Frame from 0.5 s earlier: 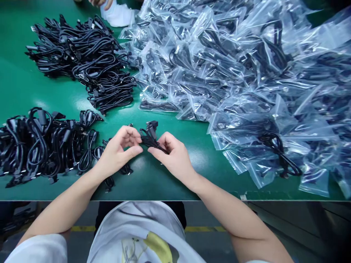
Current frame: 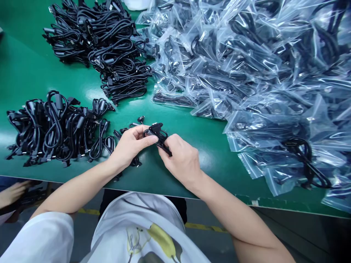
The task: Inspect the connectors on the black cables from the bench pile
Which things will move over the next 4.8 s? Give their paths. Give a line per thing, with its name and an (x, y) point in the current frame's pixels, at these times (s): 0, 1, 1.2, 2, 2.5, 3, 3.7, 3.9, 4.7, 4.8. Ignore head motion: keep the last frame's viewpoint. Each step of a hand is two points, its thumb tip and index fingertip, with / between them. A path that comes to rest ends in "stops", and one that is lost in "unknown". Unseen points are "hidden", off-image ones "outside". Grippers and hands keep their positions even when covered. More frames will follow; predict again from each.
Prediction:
coiled black cable: (159, 138) (160, 135) (163, 145) (164, 158) (169, 144) (163, 155) (206, 134) (208, 136) (209, 140) (214, 138)
coiled black cable: (134, 126) (142, 128) (143, 129) (147, 128) (151, 133) (149, 156) (186, 126) (188, 124) (199, 129) (203, 133)
left hand: (161, 139)/(155, 133) (141, 132)/(139, 119) (139, 121)/(140, 116) (144, 123)/(143, 120) (150, 129)/(152, 117) (149, 124)/(154, 133) (171, 159)/(159, 156) (165, 152)/(159, 148) (152, 140)/(151, 133) (130, 127)/(126, 122)
right hand: (163, 144)/(165, 151) (164, 134)/(157, 130) (165, 135)/(158, 133) (161, 143)/(156, 137) (155, 146)/(158, 152) (147, 159)/(148, 161) (184, 124)/(174, 115) (189, 124)/(176, 113) (191, 135)/(194, 123) (185, 137)/(188, 125)

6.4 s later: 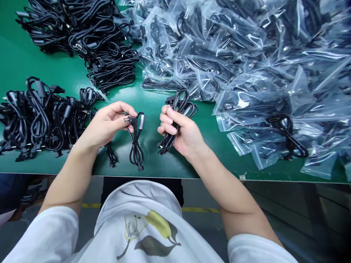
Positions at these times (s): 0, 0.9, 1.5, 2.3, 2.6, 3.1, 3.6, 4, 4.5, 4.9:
coiled black cable: (182, 119) (167, 127) (166, 127) (165, 128) (164, 129) (163, 129) (164, 129) (187, 117) (194, 116) (190, 117)
coiled black cable: (174, 118) (157, 126) (156, 126) (155, 128) (154, 129) (154, 131) (154, 129) (180, 109) (181, 110) (182, 110)
coiled black cable: (136, 139) (141, 131) (143, 131) (143, 134) (141, 136) (140, 135) (144, 136) (162, 112) (175, 106) (169, 107)
left hand: (137, 120)/(132, 115) (135, 117)/(133, 108) (138, 124)/(141, 108) (137, 124)/(136, 120) (136, 127)/(130, 120) (131, 120)/(134, 108) (129, 110)/(143, 112) (150, 140)/(145, 136) (155, 137)/(152, 145) (151, 136)/(154, 148)
right hand: (163, 107)/(167, 113) (141, 133)/(151, 133) (149, 132)/(154, 132) (150, 133)/(150, 133) (150, 134)/(149, 135) (150, 132)/(149, 134) (146, 135)/(150, 136) (157, 115)/(158, 113) (159, 115)/(166, 111) (162, 112)/(160, 107)

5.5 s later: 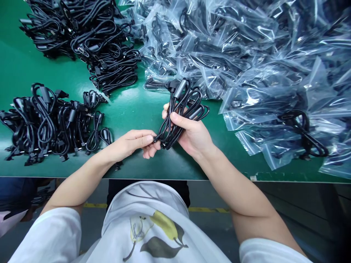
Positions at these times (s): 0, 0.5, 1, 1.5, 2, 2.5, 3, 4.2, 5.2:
coiled black cable: (192, 117) (200, 118) (194, 119) (163, 141) (174, 140) (151, 147) (149, 153) (164, 130) (203, 113)
coiled black cable: (172, 112) (178, 110) (179, 118) (158, 136) (167, 124) (155, 134) (152, 139) (160, 130) hidden
coiled black cable: (108, 139) (108, 139) (115, 141) (124, 143) (149, 121) (141, 123) (140, 124) (147, 143) (181, 109)
left hand: (156, 138)/(158, 149) (157, 139)/(159, 149) (131, 138)/(133, 138) (130, 161)/(125, 161) (139, 116)/(133, 112) (144, 120)/(137, 119) (142, 122)/(139, 115) (138, 111)/(138, 120) (165, 140)/(156, 136)
right hand: (169, 112)/(166, 108) (173, 116)/(169, 110) (171, 123)/(170, 112) (145, 141)/(150, 137) (157, 136)/(154, 136) (157, 135)/(149, 134) (156, 137)/(148, 135) (144, 141)/(149, 137) (170, 111)/(173, 109)

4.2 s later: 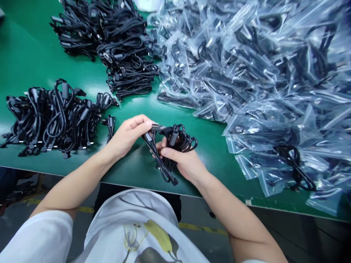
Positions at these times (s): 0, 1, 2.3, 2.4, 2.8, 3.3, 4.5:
coiled black cable: (185, 146) (215, 135) (196, 137) (177, 133) (66, 47) (64, 63) (89, 64)
coiled black cable: (159, 153) (203, 128) (178, 134) (160, 131) hidden hidden hidden
coiled black cable: (110, 128) (110, 128) (110, 128) (107, 126) (106, 129) (108, 130) (173, 146)
left hand: (155, 121)/(151, 128) (174, 152)/(166, 147) (123, 140)/(117, 127) (118, 145)/(116, 134) (105, 148)/(112, 146) (105, 149)/(111, 148) (177, 139)/(162, 130)
right hand: (157, 151)/(160, 147) (185, 126)/(187, 125) (172, 136)/(172, 128) (159, 134)/(159, 131) (74, 71)/(73, 50) (68, 75)/(63, 50) (165, 143)/(169, 153)

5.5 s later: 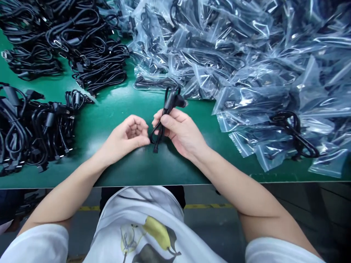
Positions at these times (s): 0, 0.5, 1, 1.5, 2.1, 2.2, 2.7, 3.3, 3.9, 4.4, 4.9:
coiled black cable: (166, 117) (183, 106) (181, 111) (177, 111) (174, 115) (167, 123) (149, 138) (161, 136) (172, 133) (164, 148) (171, 135)
coiled black cable: (15, 128) (15, 128) (15, 128) (15, 128) (15, 128) (15, 128) (15, 128) (15, 128) (0, 120) (99, 120) (149, 136)
left hand: (154, 138)/(145, 128) (157, 139)/(150, 139) (157, 138)/(155, 146) (155, 134)/(151, 143) (153, 134)/(149, 133) (148, 127)/(144, 124) (135, 121)/(132, 113) (91, 136)/(76, 115) (48, 130)/outside (88, 144)/(84, 134) (148, 128)/(138, 124)
right hand: (158, 117)/(156, 117) (168, 106)/(168, 109) (169, 103)/(173, 112) (170, 101)/(171, 108) (162, 111)/(165, 115) (154, 121)/(158, 123) (136, 144)/(144, 141) (148, 131)/(157, 134) (155, 122)/(166, 128) (142, 146)/(131, 136) (146, 132)/(144, 142)

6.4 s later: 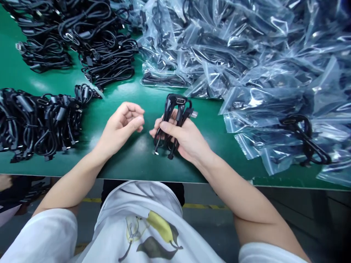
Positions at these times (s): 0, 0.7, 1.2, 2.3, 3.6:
coiled black cable: (180, 128) (199, 125) (189, 125) (176, 136) (169, 139)
coiled black cable: (166, 123) (185, 115) (178, 118) (168, 138) (160, 138)
coiled black cable: hidden hidden hidden (30, 128) (143, 126)
left hand: (148, 122)/(143, 115) (163, 146)/(158, 142) (168, 150)/(156, 145) (49, 130)/(42, 129) (138, 120)/(137, 121)
right hand: (157, 124)/(161, 122) (177, 114)/(177, 117) (170, 112)/(174, 117) (151, 137)/(150, 136) (141, 142)/(145, 143)

